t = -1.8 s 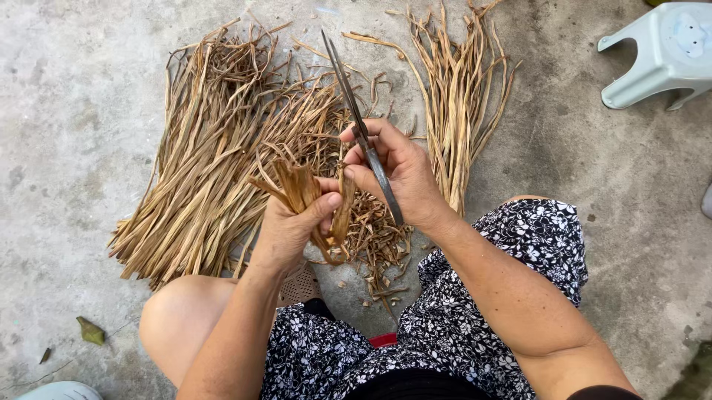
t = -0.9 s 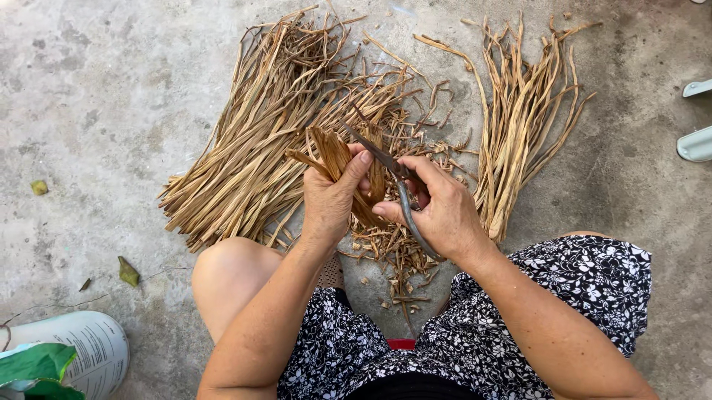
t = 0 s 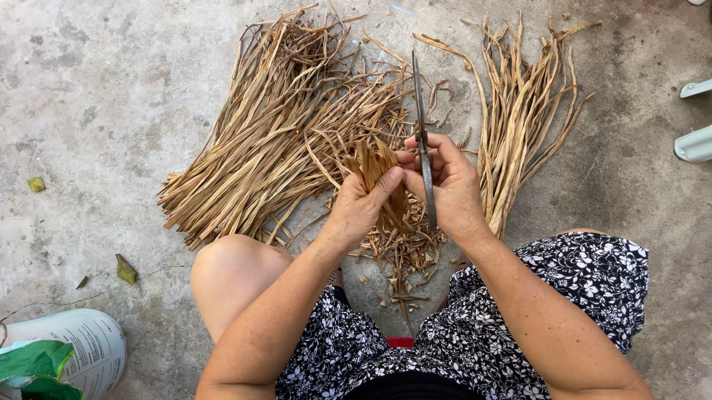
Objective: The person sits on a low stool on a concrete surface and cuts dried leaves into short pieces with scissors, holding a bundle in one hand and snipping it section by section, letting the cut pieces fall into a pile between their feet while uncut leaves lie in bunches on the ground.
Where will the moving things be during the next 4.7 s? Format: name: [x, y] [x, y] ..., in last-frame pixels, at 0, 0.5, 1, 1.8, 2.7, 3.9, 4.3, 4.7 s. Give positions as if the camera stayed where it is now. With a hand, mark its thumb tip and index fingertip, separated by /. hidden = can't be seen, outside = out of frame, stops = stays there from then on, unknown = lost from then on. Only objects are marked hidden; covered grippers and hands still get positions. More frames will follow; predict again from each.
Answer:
large metal scissors: [422, 138] outside hidden hidden hidden hidden hidden hidden
bundle of long dried leaves: [380, 178] [577, 13] hidden hidden hidden hidden hidden hidden
left hand: [395, 167]/[408, 156] [654, 14]/[600, 24] unknown
right hand: [399, 173]/[408, 139] outside unknown

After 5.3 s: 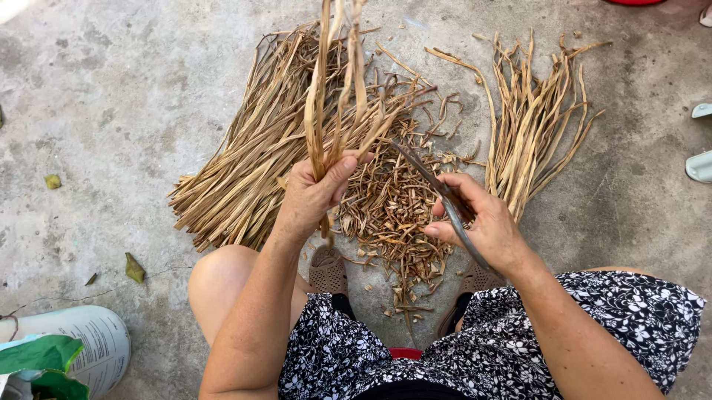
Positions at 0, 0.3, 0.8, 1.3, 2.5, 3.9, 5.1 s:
large metal scissors: [443, 192] [397, 219] [369, 227] [372, 235] [403, 233] [396, 249] [378, 260]
bundle of long dried leaves: [325, 156] [317, 200] [298, 205] [303, 227] [341, 250] [316, 248] [308, 260]
left hand: [352, 161]/[366, 158] [340, 204]/[349, 199] [316, 210]/[326, 208] [313, 230]/[323, 228] [341, 271]/[350, 271] [323, 260]/[331, 258] [308, 278]/[316, 275]
right hand: [427, 231]/[438, 182] [386, 250]/[397, 211] [359, 248]/[365, 219] [371, 255]/[368, 237] [401, 253]/[395, 232] [396, 261]/[390, 251] [386, 267]/[369, 264]

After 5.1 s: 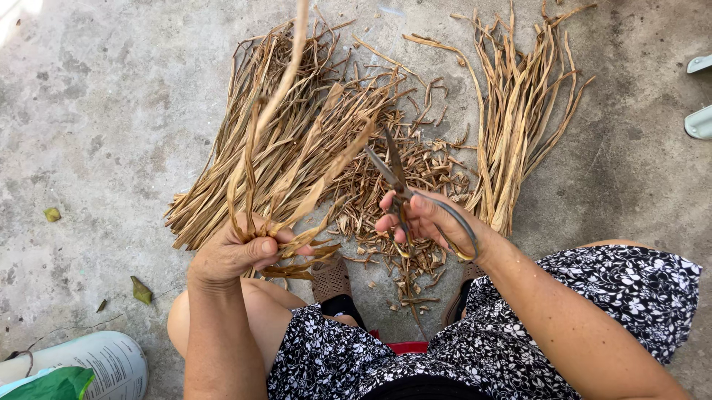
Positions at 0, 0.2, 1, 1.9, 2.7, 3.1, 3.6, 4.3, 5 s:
large metal scissors: [402, 193] [404, 166] [419, 173] [412, 195] [331, 189] [386, 143] [505, 178] [284, 263] [290, 252]
bundle of long dried leaves: [267, 211] [264, 210] [297, 223] [311, 216] [274, 149] [354, 194] [360, 195] [287, 224] [284, 225]
left hand: [270, 244]/[286, 238] [266, 246]/[281, 239] [293, 264]/[312, 262] [314, 243]/[330, 250] [267, 144]/[296, 157] [366, 246]/[375, 193] [341, 242]/[359, 244] [293, 218]/[300, 204] [286, 221]/[294, 217]
right hand: [421, 199]/[385, 206] [414, 178]/[389, 183] [417, 200]/[407, 175] [395, 229]/[397, 192] [312, 234]/[321, 187] [352, 170]/[363, 151] [493, 145]/[503, 146] [283, 290]/[291, 256] [295, 272]/[294, 250]

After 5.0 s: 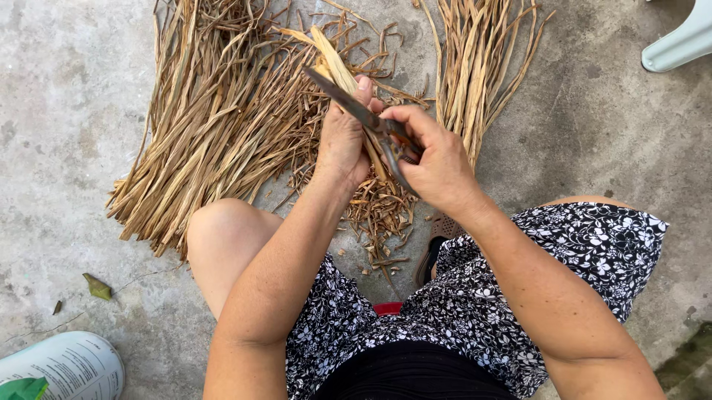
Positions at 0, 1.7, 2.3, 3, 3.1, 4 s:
large metal scissors: [377, 126] outside outside [698, 60] [660, 59] outside
bundle of long dried leaves: [350, 98] outside [483, 43] hidden hidden hidden
left hand: [359, 84]/[361, 86] outside [500, 103]/[463, 77] [337, 109]/[327, 91] [272, 119]/[252, 104] [251, 96]/[232, 88]
right hand: [386, 156]/[384, 120] outside outside outside [701, 5]/[682, 6] outside

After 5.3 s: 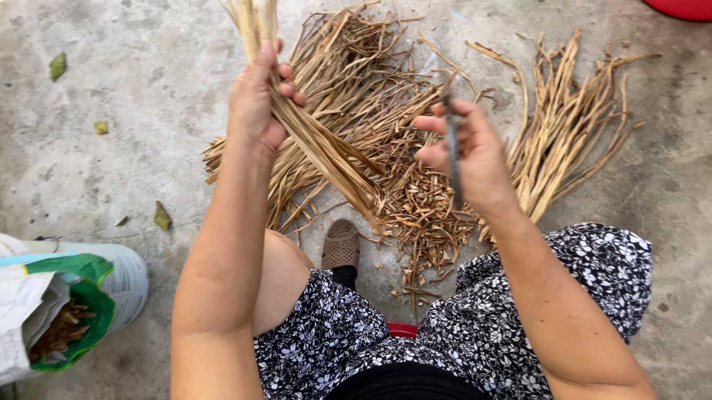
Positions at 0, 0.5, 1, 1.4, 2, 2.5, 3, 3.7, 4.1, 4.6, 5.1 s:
large metal scissors: [451, 133] [423, 119] [509, 128] [537, 73] [598, 39] [601, 42] [586, 48] [520, 90] [540, 72] [536, 72] [615, 10]
bundle of dried leaf stalks: [291, 113] [374, 55] [469, 115] [453, 121] [447, 84] [466, 96] [411, 64] [406, 66] [421, 80] [429, 106] [440, 96]
left hand: [264, 42]/[279, 45] [355, 10]/[369, 24] [437, 103]/[477, 15] [437, 113]/[444, 99] [456, 100]/[465, 112] [476, 123]/[472, 122] [429, 74]/[434, 70] [422, 86]/[429, 86] [425, 94]/[433, 117] [430, 121]/[423, 151] [443, 111]/[436, 144]
right hand: [419, 150]/[437, 104] [402, 147]/[409, 125] [464, 122]/[452, 136] [525, 76]/[498, 92] [520, 89]/[555, 54] [520, 84]/[557, 51] [537, 82]/[554, 54] [499, 124]/[505, 106] [513, 113]/[522, 80] [508, 110]/[519, 76] [551, 43]/outside

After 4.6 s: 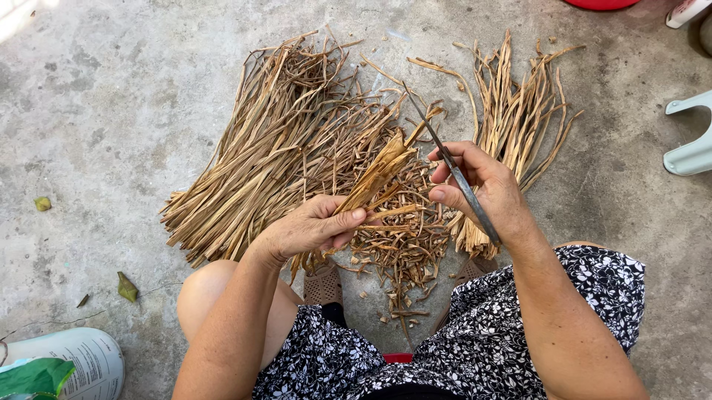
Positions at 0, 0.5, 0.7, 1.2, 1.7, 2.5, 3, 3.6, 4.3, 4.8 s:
large metal scissors: [447, 158] [491, 124] [537, 99] [485, 121] [514, 115] [447, 140] [478, 128] [442, 137] [420, 184] [426, 173]
bundle of dried leaf stalks: [363, 194] [368, 191] [381, 200] [390, 212] [360, 167] [396, 185] [406, 187] [400, 193] [386, 191] [392, 188]
left hand: [365, 212]/[366, 232] [371, 210]/[374, 230] [383, 225]/[386, 235] [390, 244]/[397, 230] [378, 178]/[385, 175] [391, 191]/[404, 185] [393, 198]/[409, 188] [390, 198]/[405, 182] [396, 201]/[387, 188] [413, 209]/[393, 178]
right hand: [430, 195]/[435, 158] [448, 150]/[471, 112] [476, 126]/[502, 92] [438, 157]/[451, 124] [459, 149]/[477, 116] [414, 180]/[429, 146] [431, 167]/[453, 131] [413, 181]/[428, 145] [394, 206]/[413, 168] [403, 188]/[420, 158]

